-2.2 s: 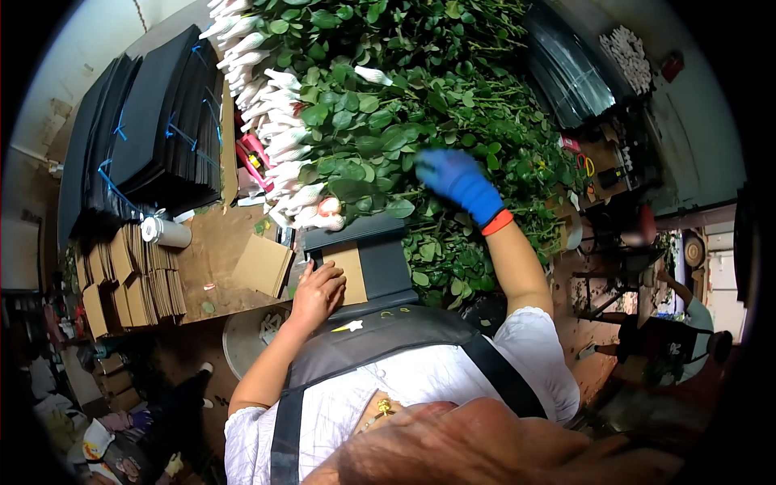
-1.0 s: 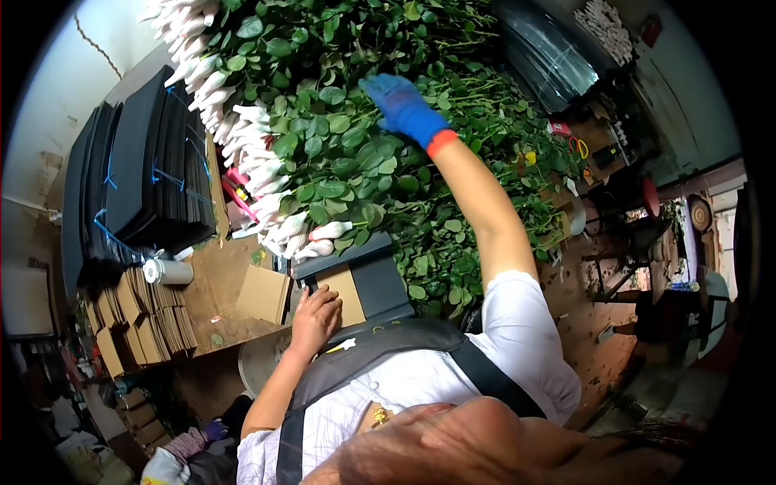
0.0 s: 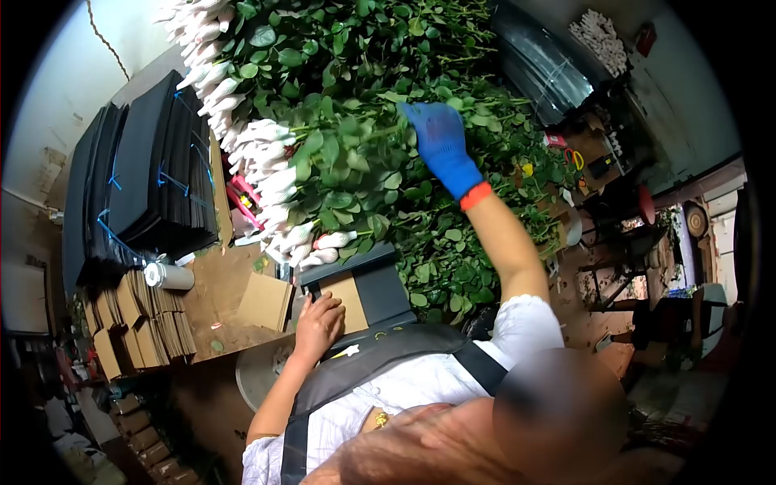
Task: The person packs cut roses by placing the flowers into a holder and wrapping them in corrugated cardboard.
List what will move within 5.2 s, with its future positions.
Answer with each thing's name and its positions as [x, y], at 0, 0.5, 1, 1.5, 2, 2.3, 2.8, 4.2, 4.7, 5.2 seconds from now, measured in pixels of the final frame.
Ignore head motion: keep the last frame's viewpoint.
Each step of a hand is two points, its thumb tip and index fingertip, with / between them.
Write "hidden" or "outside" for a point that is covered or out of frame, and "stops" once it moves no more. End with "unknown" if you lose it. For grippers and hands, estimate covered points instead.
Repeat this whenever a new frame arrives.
bunch of leafy roses: [370, 136] [372, 163] hidden hidden hidden hidden hidden hidden hidden hidden
long-stemmed rose: hidden [386, 102] [380, 55] [357, 107] hidden hidden hidden hidden hidden hidden
long-stemmed rose: hidden hidden hidden hidden hidden [390, 204] [384, 85] hidden hidden hidden
bunch of leafy roses: hidden hidden hidden hidden hidden hidden hidden [395, 68] [340, 107] [347, 116]
right hand: [424, 123]/[407, 104] [399, 109]/[395, 82] [418, 45]/[406, 35] [394, 164]/[379, 129] [396, 166]/[379, 143] [405, 191]/[398, 175] [410, 95]/[404, 85] [403, 113]/[410, 83] [345, 98]/[339, 89] [380, 112]/[358, 90]

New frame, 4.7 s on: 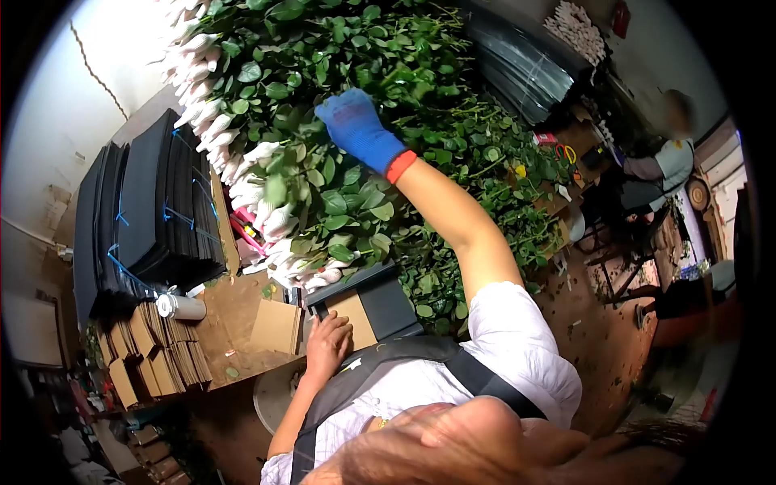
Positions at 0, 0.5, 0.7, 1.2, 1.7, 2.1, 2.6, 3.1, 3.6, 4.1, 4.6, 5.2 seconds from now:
bunch of leafy roses: [327, 133] [335, 141] [325, 118] [329, 169] hidden hidden hidden hidden hidden hidden hidden hidden
long-stemmed rose: hidden hidden hidden hidden hidden [341, 149] [366, 134] [369, 194] [411, 315] [407, 321] stops
long-stemmed rose: hidden hidden hidden hidden hidden hidden hidden hidden hidden hidden [361, 125] [386, 142]
white foam bud sleeve: hidden hidden hidden hidden hidden hidden hidden [265, 252] [348, 338] [356, 344] hidden hidden
left hand: [346, 333]/[348, 325] [347, 334]/[349, 326] [348, 334]/[350, 326] [347, 333]/[348, 326] [348, 334]/[349, 327] [346, 334]/[346, 329] [346, 336]/[346, 329] [349, 335]/[348, 327] [357, 345]/[350, 328] [359, 352]/[351, 340] [359, 350]/[358, 337] [359, 350]/[357, 337]
right hand: [331, 124]/[325, 116] [365, 134]/[342, 115] [350, 106]/[332, 99] [359, 158]/[346, 139] [336, 181]/[323, 165] [364, 136]/[355, 112] [410, 133]/[397, 118] [402, 194]/[380, 182] [447, 304]/[440, 305] [449, 283]/[441, 272] [386, 136]/[379, 118] [440, 157]/[428, 140]

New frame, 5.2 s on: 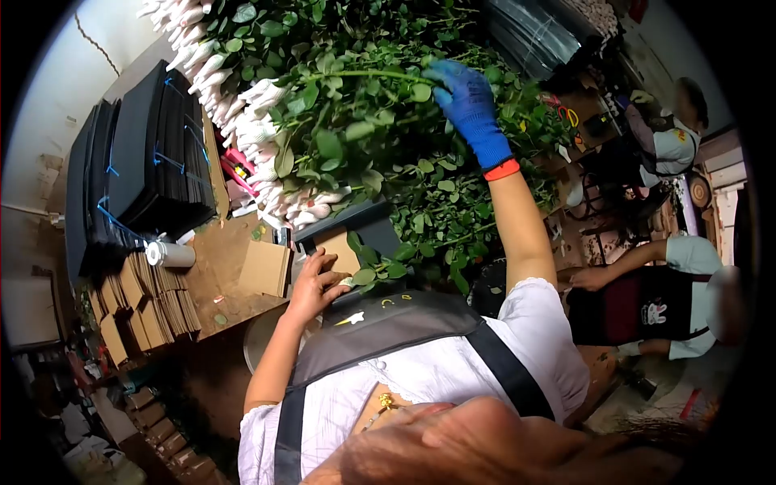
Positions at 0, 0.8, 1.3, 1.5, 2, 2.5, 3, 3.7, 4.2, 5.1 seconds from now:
black corrugated wrapping sheet: [373, 233] [373, 234] [373, 234] [367, 240] [355, 229] [361, 222] [344, 224] stops
long-stemmed rose: [382, 75] [353, 66] [353, 66] hidden hidden hidden hidden hidden hidden hidden
long-stemmed rose: hidden hidden [404, 66] [383, 140] [421, 237] [406, 251] [386, 254] stops
long-stemmed rose: hidden hidden hidden hidden hidden [382, 145] [417, 223] [404, 234] [408, 234] hidden
long-stemmed rose: hidden hidden hidden hidden hidden hidden hidden [384, 164] [383, 148] [376, 175]
white foam bud sleeve: hidden hidden hidden [266, 210] [339, 272] hidden hidden hidden hidden hidden
right hand: [437, 94]/[425, 77] [402, 117]/[396, 103] [451, 64]/[430, 48] [427, 128]/[396, 116] [451, 233]/[452, 222] [396, 147]/[388, 131] [449, 218]/[439, 210] [414, 166]/[412, 161] [400, 130]/[399, 125] [442, 136]/[413, 136]

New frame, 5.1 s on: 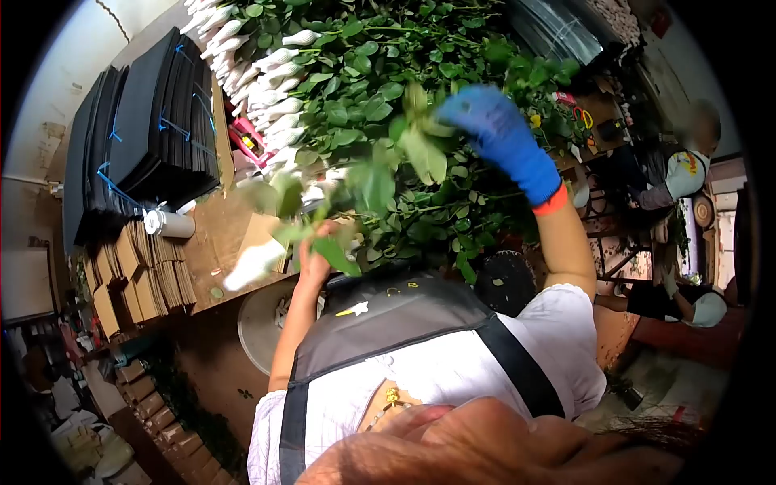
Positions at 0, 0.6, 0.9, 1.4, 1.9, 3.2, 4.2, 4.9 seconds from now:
black corrugated wrapping sheet: [352, 199] [352, 200] [351, 198] [320, 211] [335, 202] [344, 200] stops
long-stemmed rose: [394, 152] [423, 201] [409, 212] hidden hidden hidden hidden [330, 217]
long-stemmed rose: hidden hidden [383, 118] [369, 128] [409, 165] [321, 217] [329, 212] [338, 219]
white foam bud sleeve: hidden hidden hidden [252, 217] [322, 249] [323, 220] [314, 229] hidden
white foam bud sleeve: hidden hidden hidden hidden hidden [306, 247] [306, 247] [291, 243]
left hand: [342, 236]/[339, 230] [346, 238]/[331, 215] [346, 236]/[336, 215] [344, 236]/[330, 216] [343, 237]/[328, 217] [312, 226]/[316, 235] [307, 229]/[311, 235] [292, 241]/[298, 247]
right hand: [464, 118]/[436, 115] [472, 184]/[464, 181] [407, 119]/[397, 105] [395, 111]/[387, 99] [447, 155]/[427, 145] [352, 212]/[359, 202] [351, 216]/[357, 206] [360, 228]/[360, 204]

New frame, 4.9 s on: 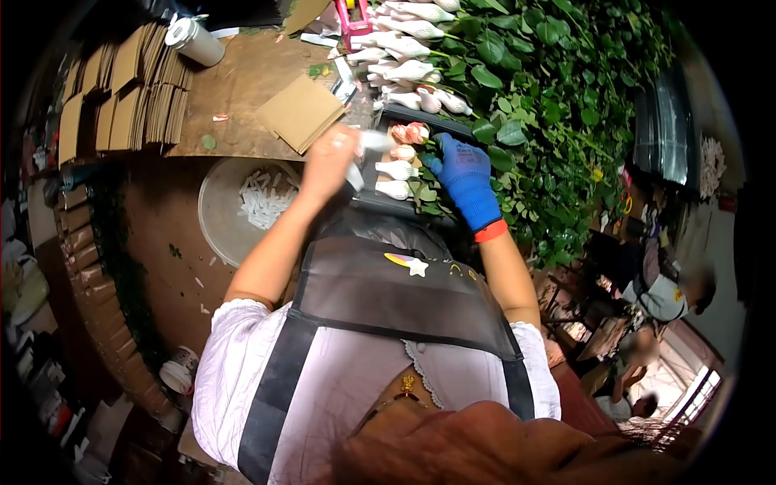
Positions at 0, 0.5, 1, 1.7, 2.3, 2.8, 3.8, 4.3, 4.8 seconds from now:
long-stemmed rose: [424, 155] [413, 157] stops
white foam bud sleeve: [393, 189] [393, 189] [388, 189] [271, 198] hidden hidden hidden hidden hidden
left hand: [358, 135]/[359, 144] [391, 171]/[381, 170] [388, 197]/[373, 186] [286, 195]/[282, 196] [373, 188]/[388, 134] [397, 196]/[384, 132] [404, 165]/[396, 150] [404, 167]/[394, 153] [403, 164]/[391, 147]
right hand: [426, 163]/[440, 140] [419, 180]/[430, 172] [415, 199]/[424, 189] [412, 199]/[422, 189] [415, 199]/[426, 191] [414, 199]/[425, 190] [423, 175]/[428, 160] [426, 158]/[430, 143] [416, 152]/[424, 134]

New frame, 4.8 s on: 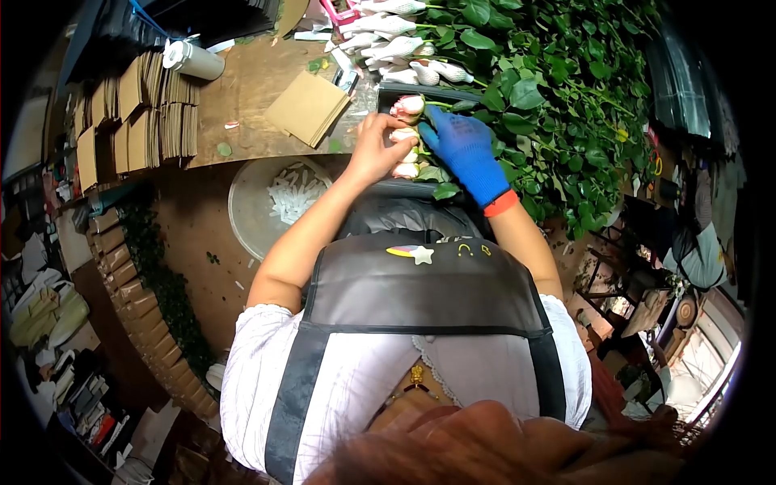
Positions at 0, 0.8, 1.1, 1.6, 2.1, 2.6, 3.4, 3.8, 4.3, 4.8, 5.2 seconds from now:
black corrugated wrapping sheet: [430, 96] [430, 95] [431, 94] [469, 103] [447, 94] [446, 98] [438, 95] [425, 194] [431, 189] [422, 154] [437, 146]
brown cardboard square: [307, 108] [307, 108] [307, 108] [307, 108] [302, 107] [308, 113] [434, 145] [424, 140] [428, 144] [428, 119] [415, 110]
long-stemmed rose: [432, 107] [420, 106] [416, 104] hidden hidden hidden hidden hidden hidden hidden hidden
left hand: [412, 142]/[398, 127] [409, 129]/[400, 116] [411, 129]/[400, 117] [406, 126]/[404, 110] [410, 119]/[416, 111] [420, 131]/[404, 115] [409, 132]/[401, 115] [415, 170]/[430, 112] [412, 176]/[421, 112] [412, 126]/[422, 103] [398, 177]/[415, 154]
right hand: [423, 128]/[428, 109] [435, 129]/[423, 102] [434, 132]/[420, 102] [349, 125]/[341, 109] [316, 108]/[314, 104] [305, 99]/[297, 95] [454, 136]/[456, 138] [436, 129]/[441, 133] [462, 219]/[464, 205] [447, 142]/[457, 130] [447, 125]/[457, 111]

